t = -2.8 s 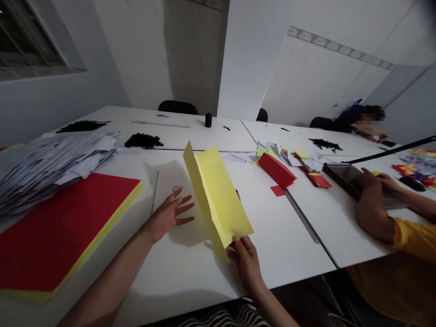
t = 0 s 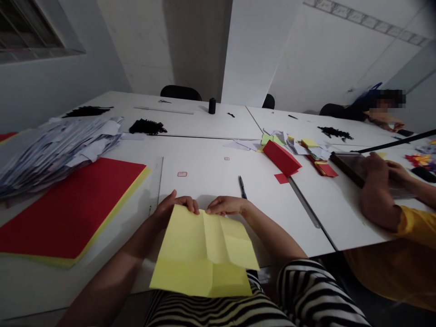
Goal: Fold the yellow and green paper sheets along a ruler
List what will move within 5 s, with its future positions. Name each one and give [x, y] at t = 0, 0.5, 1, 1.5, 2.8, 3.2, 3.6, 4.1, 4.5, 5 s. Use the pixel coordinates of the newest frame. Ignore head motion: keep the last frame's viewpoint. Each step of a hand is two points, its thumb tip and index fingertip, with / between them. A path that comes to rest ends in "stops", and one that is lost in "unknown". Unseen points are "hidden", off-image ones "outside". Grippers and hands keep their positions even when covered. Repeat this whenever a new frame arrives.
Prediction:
creased yellow paper sheet: [204, 247] [204, 243] [203, 241] [197, 238] [214, 189] [204, 192] [186, 189] [185, 214] [191, 209] [202, 214]
left hand: [177, 191]/[192, 211] [198, 207]/[199, 207] [205, 210]/[204, 214] [197, 207]/[194, 211] [170, 195]/[173, 194] [190, 189]/[193, 178] [178, 180]/[183, 173] [186, 179]/[197, 174] [195, 174]/[200, 171] [179, 188]/[181, 181]
right hand: [207, 214]/[210, 217] [208, 212]/[211, 214] [210, 210]/[210, 214] [226, 209]/[228, 214] [241, 187]/[235, 191] [225, 192]/[223, 192] [226, 189]/[225, 182] [234, 191]/[220, 183] [220, 190]/[214, 190] [227, 187]/[222, 186]

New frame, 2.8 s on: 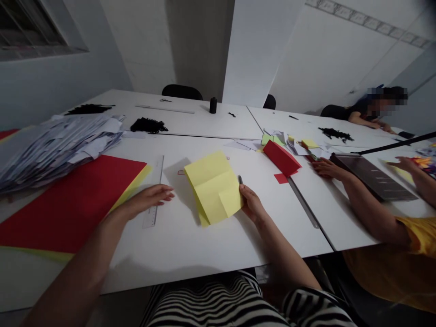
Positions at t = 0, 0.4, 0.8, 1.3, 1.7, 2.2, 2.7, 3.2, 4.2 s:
creased yellow paper sheet: [213, 187] [203, 190] [186, 187] [184, 211] [190, 207] [201, 212] [202, 226] [201, 228] [210, 242]
left hand: [170, 193]/[173, 192] [189, 187]/[193, 176] [178, 177]/[183, 171] [186, 177]/[196, 172] [195, 172]/[200, 169] [178, 186]/[181, 180] [179, 194]/[184, 193] [178, 197]/[181, 198] [198, 204]/[201, 202]
right hand: [240, 186]/[234, 190] [225, 191]/[223, 191] [225, 188]/[224, 181] [233, 190]/[219, 181] [219, 189]/[214, 188] [227, 186]/[222, 185] [226, 190]/[221, 189] [236, 187]/[230, 187] [218, 206]/[213, 209]

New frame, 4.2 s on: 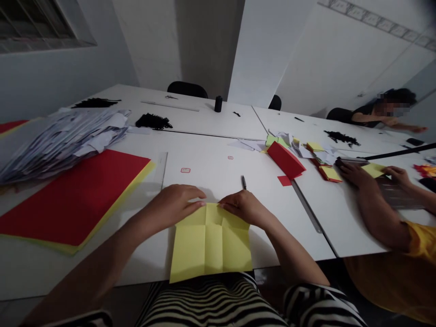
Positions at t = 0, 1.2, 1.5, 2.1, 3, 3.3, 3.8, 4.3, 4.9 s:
creased yellow paper sheet: [213, 242] [212, 241] [207, 241] [200, 205] [208, 194] [204, 192] [217, 203] [212, 214] [206, 215]
left hand: [202, 203]/[204, 200] [204, 195]/[204, 196] [211, 201]/[209, 206] [184, 178]/[181, 183] [179, 182]/[181, 183] [175, 179]/[174, 180] [170, 184]/[183, 192] [196, 200]/[204, 191] [189, 198]/[192, 197]
right hand: [221, 205]/[216, 208] [223, 204]/[218, 206] [227, 206]/[219, 207] [247, 196]/[243, 196] [233, 195]/[229, 192] [229, 195]/[226, 191] [237, 184]/[235, 180] [219, 194]/[213, 183] [238, 196]/[231, 196]

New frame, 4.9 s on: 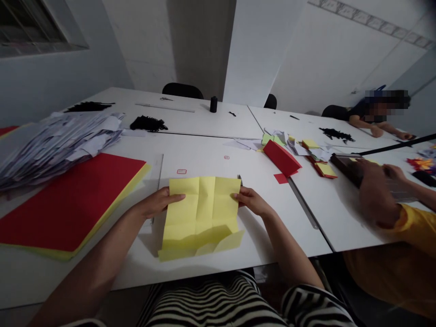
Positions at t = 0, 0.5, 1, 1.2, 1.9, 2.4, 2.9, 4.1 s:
creased yellow paper sheet: [202, 216] [204, 225] [206, 233] [205, 236] [206, 235] [206, 235] [214, 225] [191, 218]
left hand: [185, 199]/[188, 198] [182, 204]/[188, 198] [183, 213]/[193, 214] [181, 216]/[195, 219] [203, 210]/[203, 211] [207, 212]/[208, 216] unknown
right hand: [234, 195]/[227, 196] [238, 199]/[232, 197] [225, 202]/[217, 203] [216, 216]/[208, 219] [216, 213]/[211, 216] [214, 212]/[211, 214] [225, 207]/[221, 210] [244, 199]/[239, 201]

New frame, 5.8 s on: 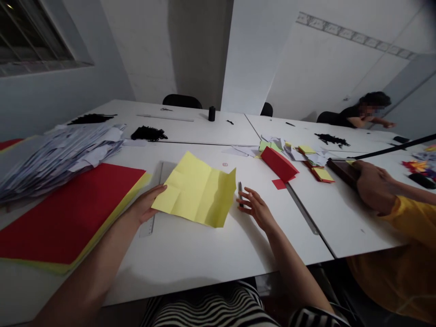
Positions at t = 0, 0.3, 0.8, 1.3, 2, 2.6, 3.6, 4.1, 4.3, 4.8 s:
creased yellow paper sheet: [198, 191] [205, 198] [206, 197] [205, 200] [206, 200] [201, 196] [204, 202] [205, 211] [205, 213] [206, 216]
left hand: [169, 186]/[173, 186] [175, 188]/[182, 192] [192, 191]/[191, 184] [198, 202]/[196, 194] [197, 205]/[196, 195] [185, 197]/[194, 188] [183, 206]/[204, 196] [187, 215]/[200, 211] [191, 219]/[200, 212] [195, 215]/[202, 208]
right hand: [249, 193]/[244, 189] [240, 187]/[238, 182] [233, 183]/[226, 182] [214, 203]/[214, 193] [214, 204]/[214, 196] [231, 186]/[229, 181] [235, 184]/[227, 184] [229, 194]/[226, 192] [227, 196]/[224, 193] [226, 201]/[224, 196]

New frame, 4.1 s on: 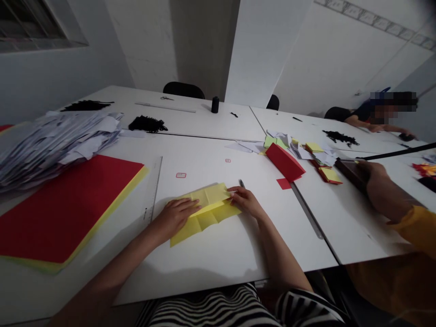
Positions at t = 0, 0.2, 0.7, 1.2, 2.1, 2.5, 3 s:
creased yellow paper sheet: [205, 211] [205, 212] [206, 215] [206, 219] stops
left hand: [186, 214]/[200, 210] [190, 218]/[200, 211] [195, 214]/[203, 206] [198, 219]/[206, 211] stops
right hand: [231, 194]/[228, 191] [229, 196]/[226, 192] [227, 200]/[226, 194] [224, 209]/[224, 200] stops

